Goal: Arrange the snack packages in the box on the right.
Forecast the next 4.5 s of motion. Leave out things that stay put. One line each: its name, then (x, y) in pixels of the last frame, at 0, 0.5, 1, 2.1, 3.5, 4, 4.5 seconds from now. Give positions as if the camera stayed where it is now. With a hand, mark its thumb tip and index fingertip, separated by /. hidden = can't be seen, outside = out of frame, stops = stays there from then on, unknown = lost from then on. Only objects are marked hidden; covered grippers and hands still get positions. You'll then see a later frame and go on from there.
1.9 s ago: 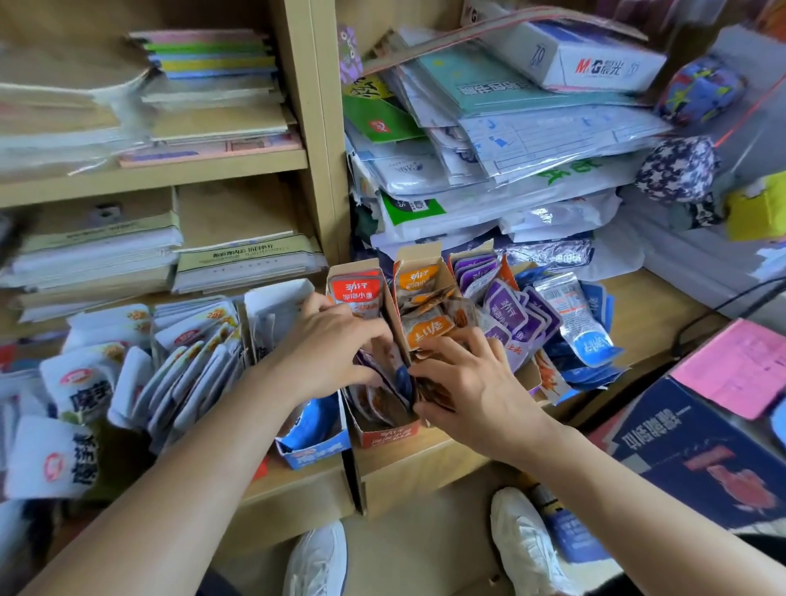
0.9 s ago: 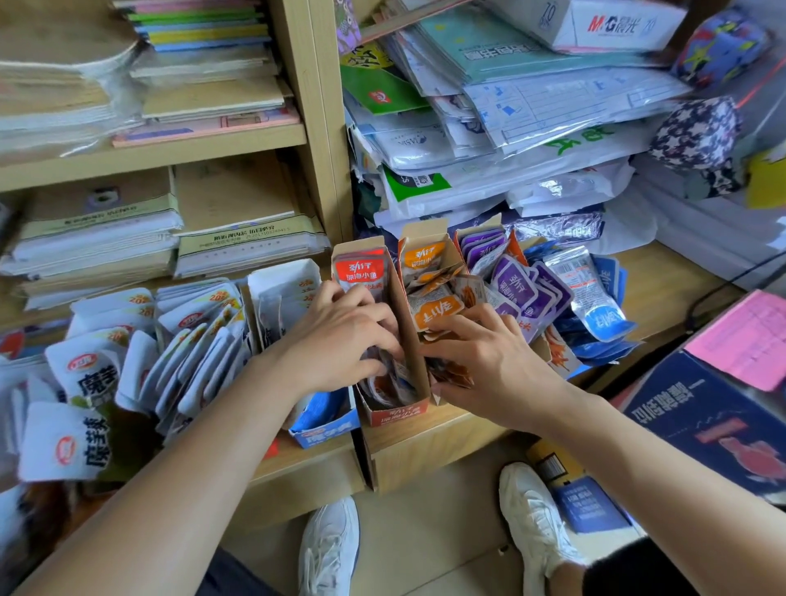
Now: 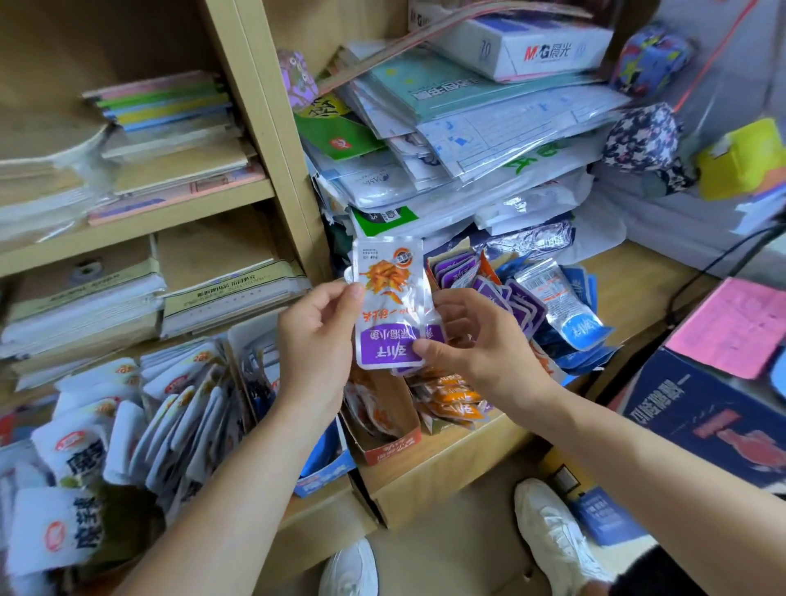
purple and white snack packet: (391, 302) (424, 291) (525, 245) (528, 278) hidden hidden hidden
purple and white snack packet: hidden (439, 350) (439, 320) (497, 345) hidden hidden hidden
purple and white snack packet: (424, 329) (450, 341) (494, 302) hidden hidden hidden hidden
blue snack packet with food picture: hidden hidden hidden hidden (618, 250) (586, 296) (587, 281)
silver and blue snack packet: (561, 305) (561, 305) (561, 305) (561, 305) (561, 305) (559, 305) (512, 265)
left hand: (354, 285)/(361, 286) (418, 307)/(420, 296) (427, 283)/(427, 287) (494, 318)/(479, 282) (508, 342)/(501, 320) (606, 353)/(571, 323) (502, 259)/(501, 253)
right hand: (417, 342)/(430, 303) (473, 305)/(468, 301) (524, 276)/(537, 271) (554, 292)/(549, 263) (653, 263)/(644, 264) (613, 299)/(606, 308) (600, 300)/(595, 267)

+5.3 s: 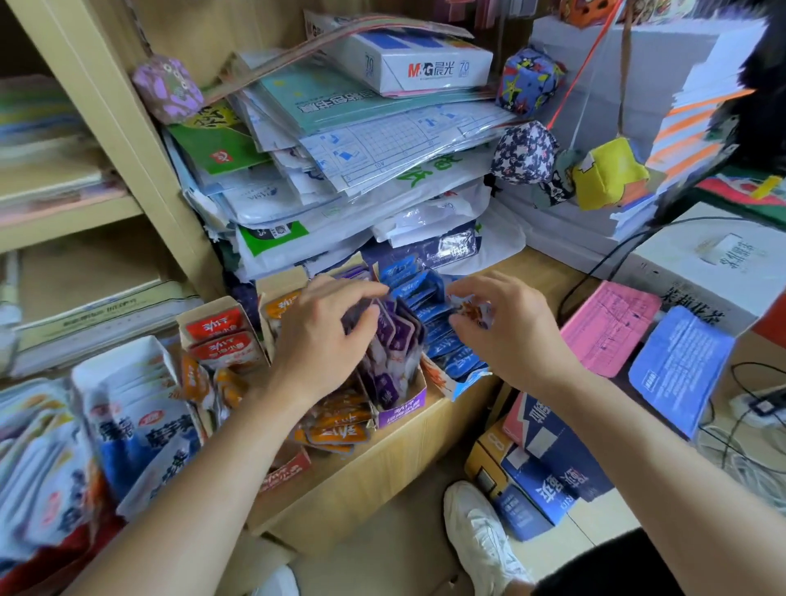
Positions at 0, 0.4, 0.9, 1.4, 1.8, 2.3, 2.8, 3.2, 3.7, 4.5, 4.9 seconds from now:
orange and silver snack packet: hidden hidden hidden (217, 340) (316, 288) (297, 382) (284, 374) (322, 329) (282, 333) stops
orange and silver snack packet: hidden hidden hidden hidden hidden hidden hidden hidden hidden (209, 415) (192, 413)
red and silver snack packet: (225, 350) (225, 350) (225, 350) (225, 350) (225, 350) (269, 410) (228, 354) (225, 344) (220, 346) (223, 349) (207, 350)
left hand: (370, 306)/(380, 288) (264, 405)/(273, 379) (252, 447)/(255, 442) (160, 331)/(165, 339) (236, 375)/(230, 340) (265, 445)/(246, 415) (196, 344)/(198, 337) (199, 343)/(197, 320) (264, 456)/(251, 375) (201, 353)/(208, 349) (205, 412)/(216, 400)
right hand: (457, 316)/(449, 291) (319, 479)/(299, 414) (296, 461)/(286, 431) (274, 400)/(292, 343) (342, 300)/(341, 288) (301, 420)/(307, 351) (303, 399)/(300, 362) (346, 319)/(335, 324) (274, 435)/(290, 365) (283, 461)/(270, 408) (286, 465)/(277, 415)

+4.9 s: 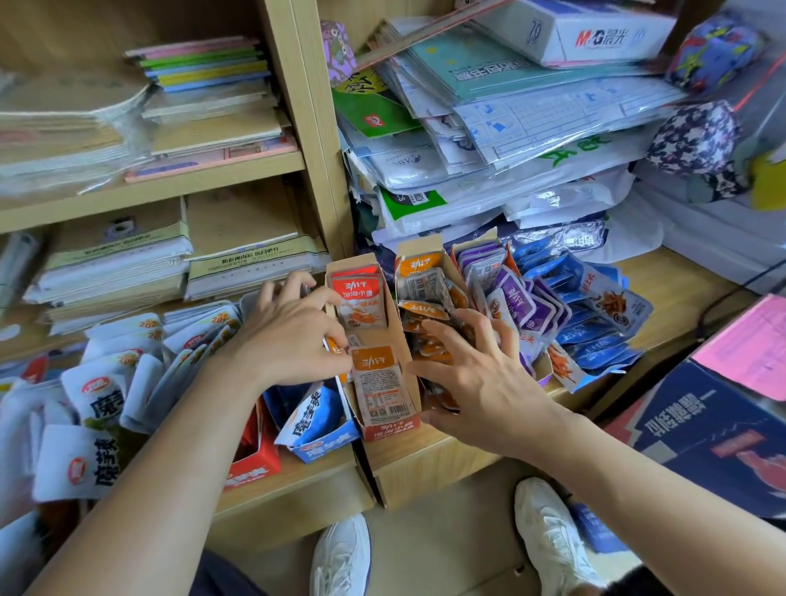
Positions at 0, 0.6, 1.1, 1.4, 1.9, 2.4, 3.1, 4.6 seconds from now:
orange and silver snack packet: (382, 386) (382, 386) (374, 384) (373, 386) (392, 340) (496, 252) (488, 259) hidden
orange and silver snack packet: (336, 354) (339, 362) (341, 345) (342, 334) (344, 315) (371, 233) (440, 313) (448, 313)
left hand: (352, 355)/(353, 347) (333, 368)/(342, 350) (329, 370)/(340, 352) (332, 368)/(338, 350) (338, 298)/(340, 293) (355, 250)/(347, 249) (440, 345)/(430, 319) (469, 312)/(448, 277)
right hand: (419, 417)/(409, 370) (391, 424)/(390, 428) (371, 390)/(361, 358) (369, 378)/(360, 346) (404, 319)/(406, 323) (521, 240)/(519, 253) (519, 263)/(512, 249) (502, 373)/(496, 304)

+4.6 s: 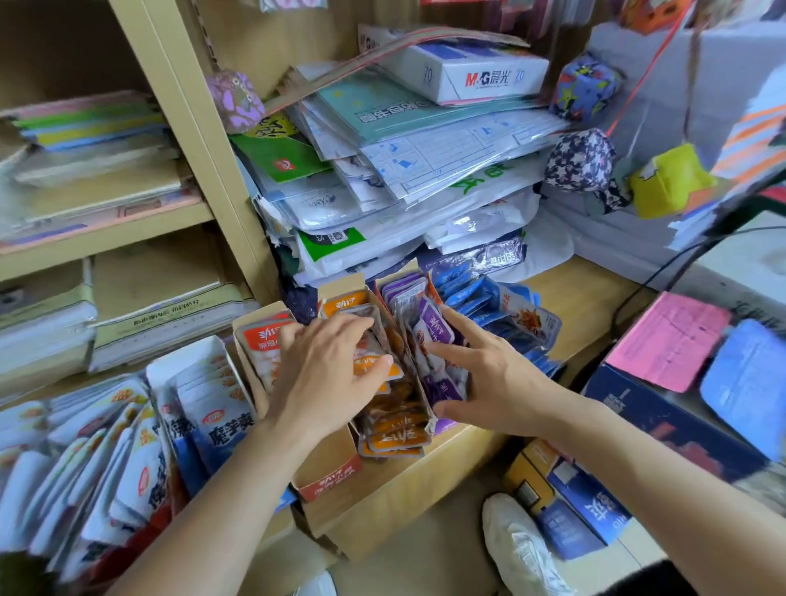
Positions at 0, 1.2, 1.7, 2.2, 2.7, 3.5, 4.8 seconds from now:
left hand: (390, 351)/(371, 315) (401, 385)/(424, 345) (388, 386)/(396, 367) (382, 368)/(383, 344) (400, 346)/(400, 332) (414, 328)/(424, 330) (489, 341)/(483, 342)
right hand: (432, 406)/(420, 336) (452, 384)/(428, 316) (415, 379)/(427, 338) (424, 388)/(419, 337) (465, 349)/(464, 326) (447, 385)/(446, 324) (556, 390)/(544, 368)

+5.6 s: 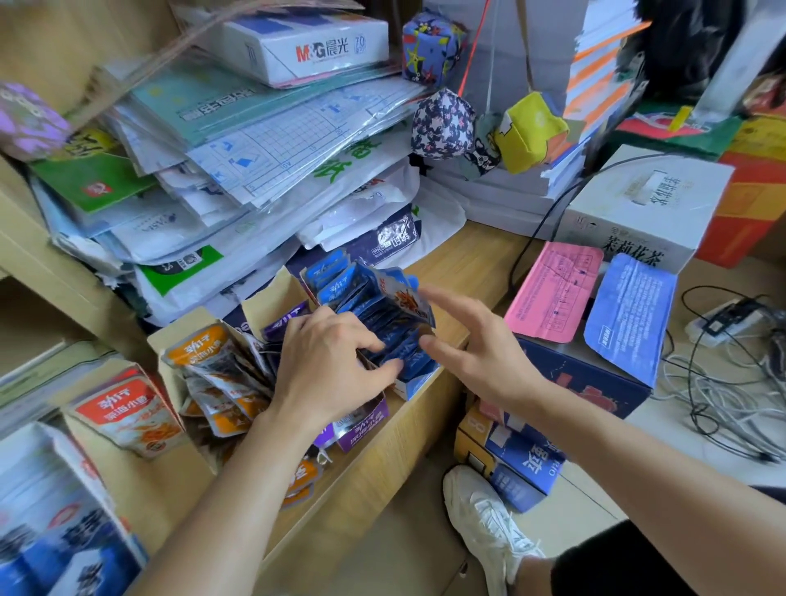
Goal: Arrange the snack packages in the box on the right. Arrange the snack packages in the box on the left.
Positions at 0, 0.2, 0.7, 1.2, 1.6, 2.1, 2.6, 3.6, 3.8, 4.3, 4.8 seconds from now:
left hand: (405, 355)/(384, 351) (360, 337)/(359, 331) (373, 350)/(344, 303) (333, 308)/(331, 317) (342, 348)/(335, 316) (171, 406)/(159, 379) (210, 440)/(183, 407) (207, 397)/(181, 393) (216, 392)/(182, 392) (215, 421)/(187, 387) outside/(113, 589)
right hand: (424, 339)/(422, 286) (411, 362)/(393, 330) (400, 365)/(407, 342) (404, 363)/(408, 342) (392, 359)/(396, 339) (248, 429)/(258, 374) (255, 362)/(239, 341) (264, 445)/(251, 399) (268, 529)/(260, 444) (291, 456)/(277, 431) (188, 512)/(190, 490)

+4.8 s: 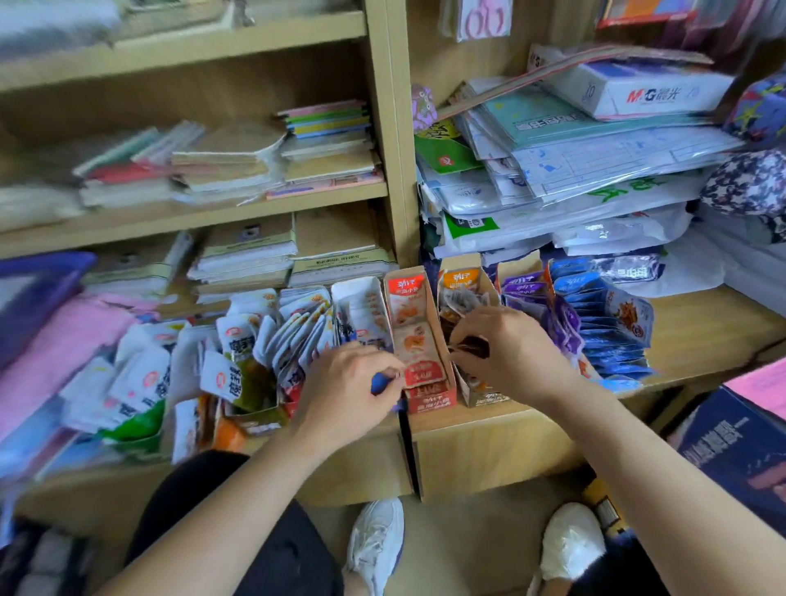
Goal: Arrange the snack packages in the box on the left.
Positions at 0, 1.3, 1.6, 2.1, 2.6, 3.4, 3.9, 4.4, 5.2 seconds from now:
green and white snack packet: hidden hidden hidden hidden hidden (118, 412) (97, 388) (86, 377) (102, 395)
left hand: (399, 378)/(403, 370) (214, 408)/(222, 387) (136, 436)/(110, 394) (118, 434)/(115, 392) (121, 375)/(124, 342) (115, 366)/(112, 377) (85, 368)/(82, 367) (68, 361)/(60, 346) (99, 389)/(110, 377)
right hand: (452, 356)/(457, 346) (303, 399)/(302, 370) (186, 462)/(158, 400) (207, 406)/(211, 368) (152, 376)/(128, 340) (156, 325)/(146, 320) (131, 329)/(130, 317) (149, 334)/(122, 324) (130, 340)/(118, 323)

